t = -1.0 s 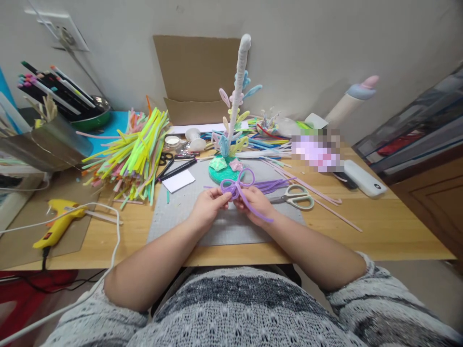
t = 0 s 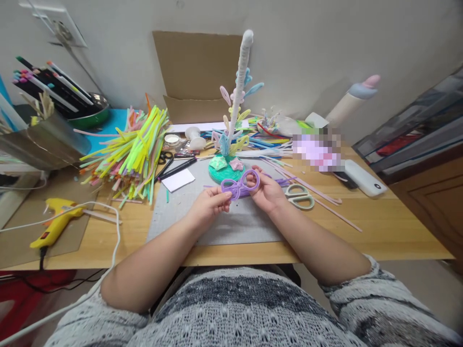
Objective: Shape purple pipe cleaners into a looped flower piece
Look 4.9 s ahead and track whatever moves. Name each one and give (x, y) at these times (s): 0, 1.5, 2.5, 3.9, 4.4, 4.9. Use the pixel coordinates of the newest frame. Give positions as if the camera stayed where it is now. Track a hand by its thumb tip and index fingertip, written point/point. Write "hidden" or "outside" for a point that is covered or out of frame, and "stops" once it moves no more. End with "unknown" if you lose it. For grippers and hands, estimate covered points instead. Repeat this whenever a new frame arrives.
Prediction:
looped purple pipe cleaner piece: (239, 187) (234, 192) (234, 194) (233, 190) (234, 190) (237, 191)
left hand: (234, 194)/(229, 199) (233, 195)/(233, 194) (232, 200)/(233, 187) (229, 188)/(225, 183) (230, 189)/(227, 185) (235, 196)/(231, 190)
right hand: (252, 171)/(254, 168) (233, 194)/(233, 195) (234, 192)/(240, 200) (248, 178)/(246, 180) (239, 189)/(241, 195) (238, 191)/(241, 194)

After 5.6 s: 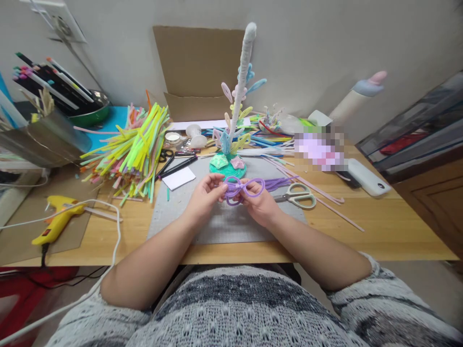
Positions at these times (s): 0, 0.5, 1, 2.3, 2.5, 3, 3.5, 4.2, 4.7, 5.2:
looped purple pipe cleaner piece: (239, 189) (239, 186) (240, 185) (231, 189) (230, 189) (215, 171) (221, 174) (234, 194) (236, 195) (236, 199)
left hand: (230, 186)/(225, 178) (229, 187)/(227, 187) (228, 184)/(228, 188) (229, 193)/(230, 192) (228, 194)/(230, 192) (209, 174)/(205, 173) (207, 173)/(203, 171) (228, 182)/(226, 183) (233, 190)/(232, 190) (235, 192)/(236, 196)
right hand: (239, 188)/(237, 190) (240, 185)/(240, 186) (239, 184)/(240, 189) (233, 192)/(232, 199) (232, 196)/(233, 205) (237, 200)/(239, 211) (252, 181)/(258, 191) (236, 193)/(234, 194) (234, 197)/(232, 195) (235, 198)/(235, 200)

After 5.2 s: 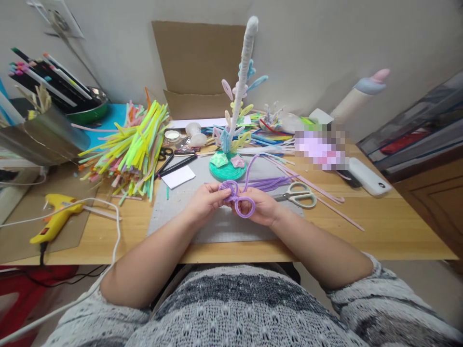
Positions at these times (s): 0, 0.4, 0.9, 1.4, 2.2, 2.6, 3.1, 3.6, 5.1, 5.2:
looped purple pipe cleaner piece: (236, 198) (240, 198) (242, 197) (242, 197) (238, 187) (239, 189) (241, 186) (239, 191) stops
left hand: (235, 191)/(237, 195) (234, 191)/(235, 191) (234, 190)/(233, 187) (235, 192)/(231, 194) (231, 189)/(228, 187) (236, 191)/(232, 191) (237, 192)/(233, 187) (236, 194)/(235, 193) stops
right hand: (235, 197)/(235, 199) (236, 194)/(229, 197) (239, 193)/(237, 196) (239, 195)/(236, 196) (245, 190)/(239, 190) (234, 189)/(234, 188) (237, 186)/(234, 189) (237, 188)/(239, 196) (240, 187)/(237, 189) (239, 187)/(237, 191)

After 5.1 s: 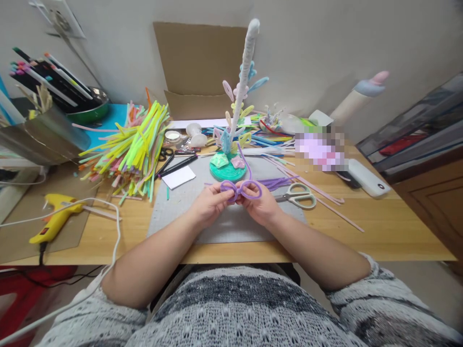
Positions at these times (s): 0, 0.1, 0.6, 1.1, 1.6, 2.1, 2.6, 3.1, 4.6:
left hand: (236, 191)/(237, 192) (235, 191)/(236, 193) (236, 191)/(235, 191) (233, 190)/(235, 191) (233, 187)/(233, 189) (234, 188)/(233, 191) (238, 194)/(235, 198) (238, 197)/(233, 201) (237, 197)/(231, 200)
right hand: (240, 187)/(238, 189) (240, 188)/(238, 191) (239, 189)/(235, 192) (236, 192)/(235, 193) (231, 194)/(230, 196) (235, 190)/(235, 190) (242, 185)/(245, 196) (243, 180)/(241, 186) (235, 189)/(238, 192)

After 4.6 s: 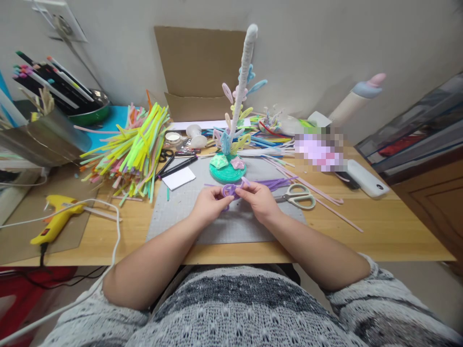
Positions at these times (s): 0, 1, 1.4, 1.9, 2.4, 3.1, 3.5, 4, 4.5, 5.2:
left hand: (236, 197)/(231, 201) (236, 195)/(231, 201) (236, 195)/(228, 202) (234, 194)/(229, 201) (233, 194)/(231, 200) (234, 195)/(232, 200) (235, 196)/(230, 203) (237, 197)/(232, 203) (236, 198)/(233, 204) (242, 203)/(239, 207)
right hand: (235, 190)/(237, 193) (236, 186)/(237, 190) (248, 177)/(240, 187) (238, 185)/(236, 189) (237, 188)/(235, 191) (237, 188)/(238, 193) (235, 190)/(237, 195) (237, 189)/(239, 198) (235, 192)/(237, 201) (248, 179)/(247, 189)

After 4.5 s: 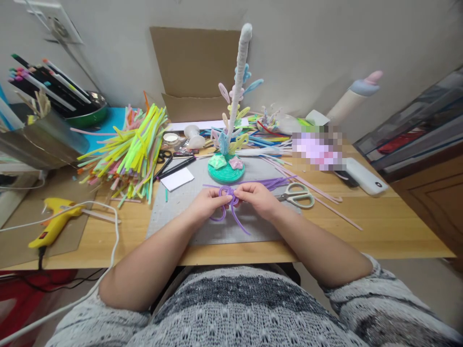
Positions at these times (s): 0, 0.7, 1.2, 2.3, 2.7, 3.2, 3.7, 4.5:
looped purple pipe cleaner piece: (227, 200) (232, 188) (230, 189) (229, 190) (230, 190) (228, 192) (227, 200) (226, 197)
left hand: (235, 198)/(231, 204) (240, 203)/(238, 207) (228, 189)/(225, 188) (227, 190)/(225, 190) (227, 189)/(224, 192) (230, 186)/(229, 191) (232, 195)/(234, 195) (229, 191)/(232, 190)
right hand: (233, 192)/(235, 201) (246, 179)/(246, 189) (239, 184)/(241, 193) (237, 188)/(240, 197) (239, 186)/(241, 195) (238, 187)/(238, 194) (240, 185)/(234, 191) (236, 185)/(240, 189)

